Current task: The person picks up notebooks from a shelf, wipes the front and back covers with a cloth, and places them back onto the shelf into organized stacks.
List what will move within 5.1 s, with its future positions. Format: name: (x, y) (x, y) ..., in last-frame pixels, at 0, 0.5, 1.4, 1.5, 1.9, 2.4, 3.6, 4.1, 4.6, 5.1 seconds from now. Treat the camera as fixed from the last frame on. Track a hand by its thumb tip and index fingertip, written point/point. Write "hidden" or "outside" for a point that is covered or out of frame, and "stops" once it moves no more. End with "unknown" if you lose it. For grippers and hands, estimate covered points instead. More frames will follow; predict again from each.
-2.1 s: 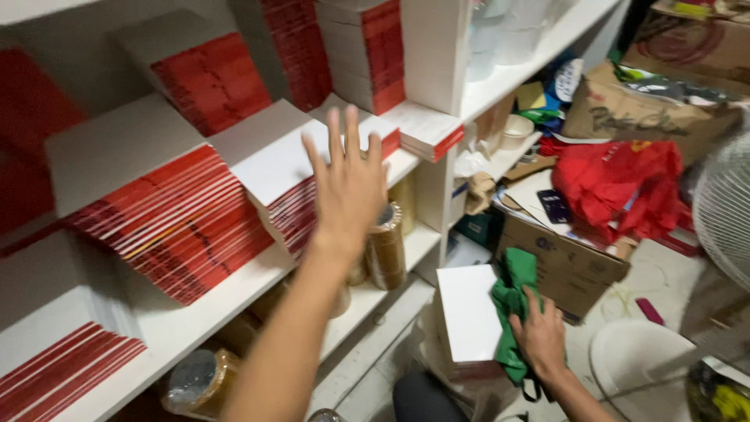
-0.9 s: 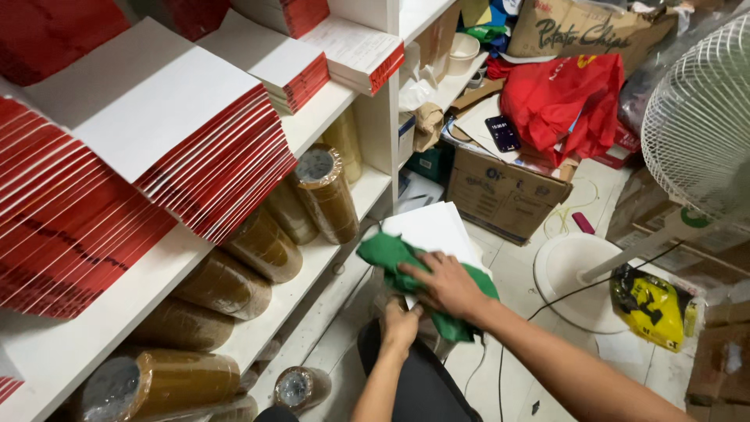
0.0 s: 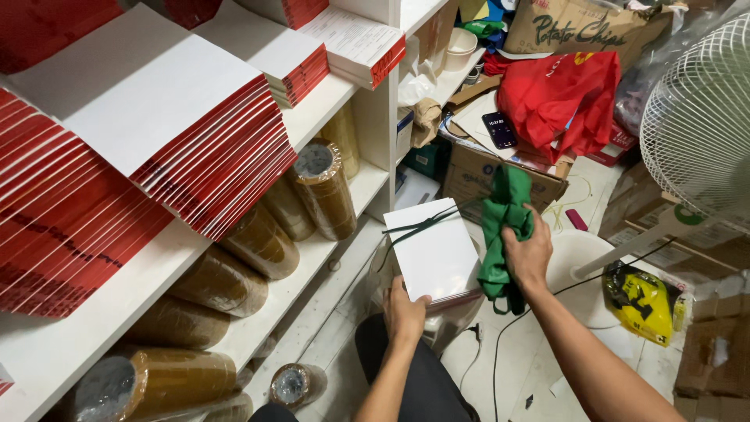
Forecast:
green cloth: (505, 232) (516, 197) (508, 203) (510, 199) (399, 280) (425, 228) (436, 236) (510, 251) (472, 234) (436, 242)
white notebook with red spine: (432, 251) (434, 251) (435, 250) (434, 251) (433, 247) (419, 267) (415, 268) (459, 159) (187, 100) (183, 93)
left hand: (430, 304)/(408, 286) (427, 300)/(411, 290) (432, 295)/(423, 293) (424, 300)/(413, 297) (401, 319)/(392, 304) (415, 305)/(407, 300) (430, 319)/(426, 317) (380, 206)/(383, 176) (184, 187)/(193, 194) (175, 167)/(185, 178)
right hand: (506, 233)/(526, 207) (517, 210)/(544, 186) (507, 216)/(533, 191) (509, 213)/(534, 187) (416, 293)/(398, 263) (431, 241)/(431, 207) (440, 247)/(433, 212) (514, 240)/(530, 220) (468, 245)/(475, 206) (427, 274)/(426, 229)

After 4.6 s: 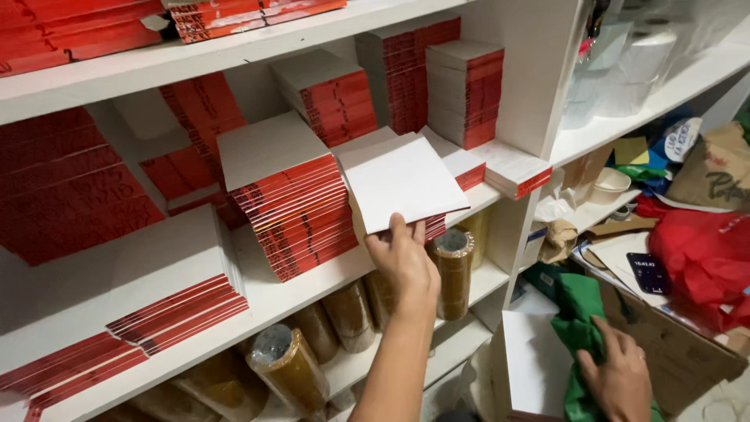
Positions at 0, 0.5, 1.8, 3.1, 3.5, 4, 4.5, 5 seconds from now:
green cloth: (586, 342) (546, 343) (494, 315) stops
white notebook with red spine: (402, 182) (400, 177) (378, 162) stops
left hand: (393, 223)/(393, 230) (395, 212)/(393, 220) (384, 209)/(358, 200) (386, 209)/(362, 200) (380, 217)/(356, 203) (382, 217)/(356, 205) (382, 216)/(355, 204) (388, 224)/(362, 212)
right hand: (582, 359)/(595, 322) (529, 376)/(538, 333) (418, 149)/(418, 156) (415, 169)/(419, 153) (416, 150)/(418, 149) (421, 149)/(427, 141) (427, 139)/(418, 152) (444, 149)/(430, 172)

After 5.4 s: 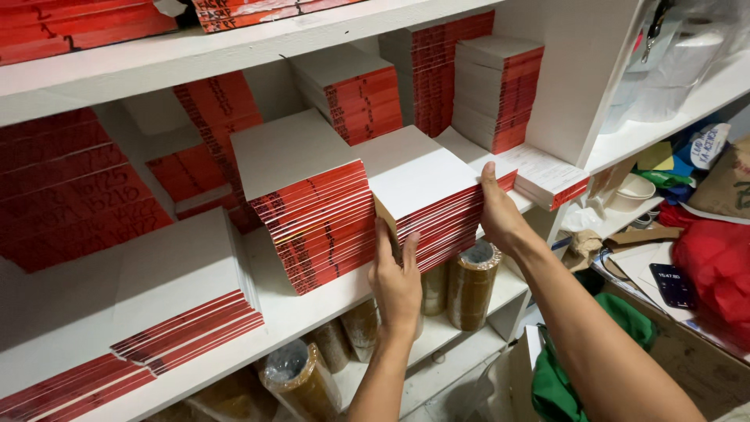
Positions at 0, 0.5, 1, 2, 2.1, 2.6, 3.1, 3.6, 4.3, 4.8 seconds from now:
left hand: (417, 242)/(384, 226) (418, 252)/(388, 235) (416, 258)/(386, 241) (418, 256)/(392, 237) (418, 257)/(392, 237) (419, 242)/(381, 218) (411, 237)/(385, 220) (413, 235)/(375, 214) (415, 244)/(386, 218) (414, 244)/(385, 221)
right hand: (493, 163)/(467, 190) (485, 168)/(451, 200) (509, 203)/(464, 199) (476, 217)/(465, 202) (476, 217)/(464, 203) (497, 175)/(480, 170) (476, 178)/(459, 180) (483, 182)/(493, 161) (430, 266)/(457, 220) (435, 264)/(465, 218)

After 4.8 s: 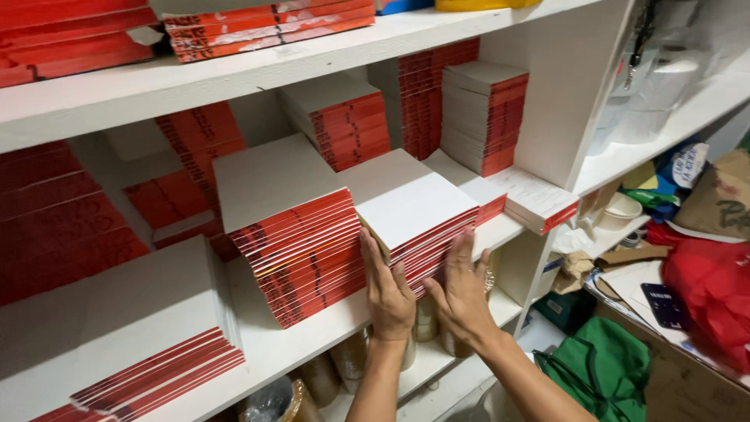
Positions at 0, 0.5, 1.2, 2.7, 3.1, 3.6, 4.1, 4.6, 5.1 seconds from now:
left hand: (402, 269)/(373, 245) (402, 268)/(375, 248) (401, 267)/(374, 247) (403, 267)/(374, 247) (405, 268)/(375, 246) (404, 273)/(376, 252) (404, 274)/(376, 254) (249, 239)/(202, 241) (252, 224)/(257, 235)
right hand: (425, 288)/(454, 240) (482, 228)/(487, 207) (490, 210)/(473, 205) (470, 205)/(456, 196) (468, 204)/(456, 197) (471, 187)/(450, 185) (475, 197)/(457, 192) (419, 228)/(440, 187) (397, 239)/(399, 207)

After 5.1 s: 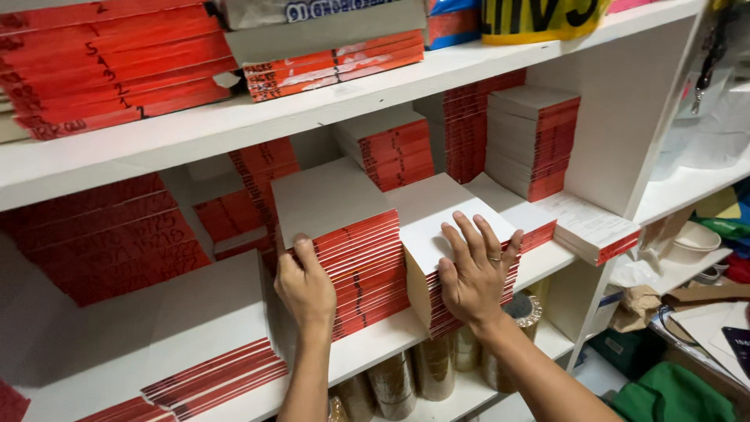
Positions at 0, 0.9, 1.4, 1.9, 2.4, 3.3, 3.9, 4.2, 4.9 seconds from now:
left hand: (302, 246)/(305, 255) (267, 256)/(293, 237) (276, 238)/(297, 241) (288, 245)/(315, 248) (286, 247)/(311, 249) (282, 222)/(310, 245) (268, 219)/(285, 246) (271, 214)/(293, 216) (266, 214)/(297, 218)
right hand: (440, 266)/(443, 233) (495, 190)/(456, 222) (475, 197)/(465, 217) (471, 200)/(469, 214) (474, 206)/(471, 219) (508, 254)/(501, 265) (511, 269)/(505, 279) (473, 214)/(471, 231) (463, 205)/(463, 220)

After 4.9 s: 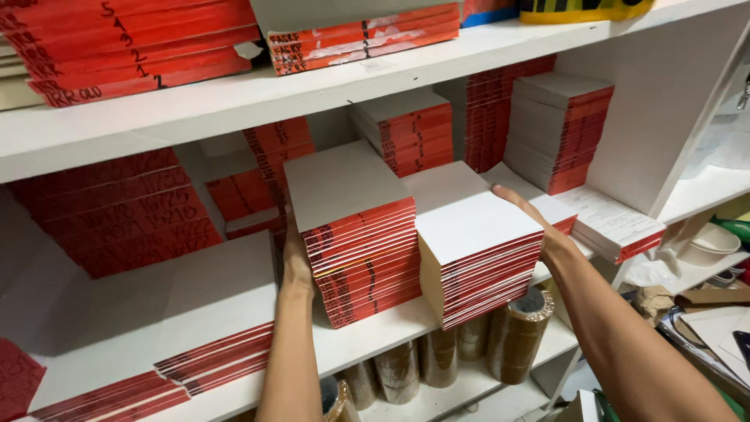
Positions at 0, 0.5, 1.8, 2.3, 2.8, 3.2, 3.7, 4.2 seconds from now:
stack of white notebooks with dark red spines: (478, 264) (469, 278) stops
left hand: (287, 197)/(316, 202) (262, 195)/(280, 178) (273, 202)/(284, 190) (273, 195)/(288, 196) (267, 202)/(286, 193) (290, 243)/(299, 228) (324, 239)/(305, 230) (321, 241)/(305, 233)
right hand: (489, 196)/(486, 211) (504, 172)/(481, 192) (427, 179)/(412, 215) (405, 209)/(409, 197) (404, 211)/(408, 197) (418, 195)/(413, 192) (419, 236)/(409, 190) (415, 232)/(418, 198)

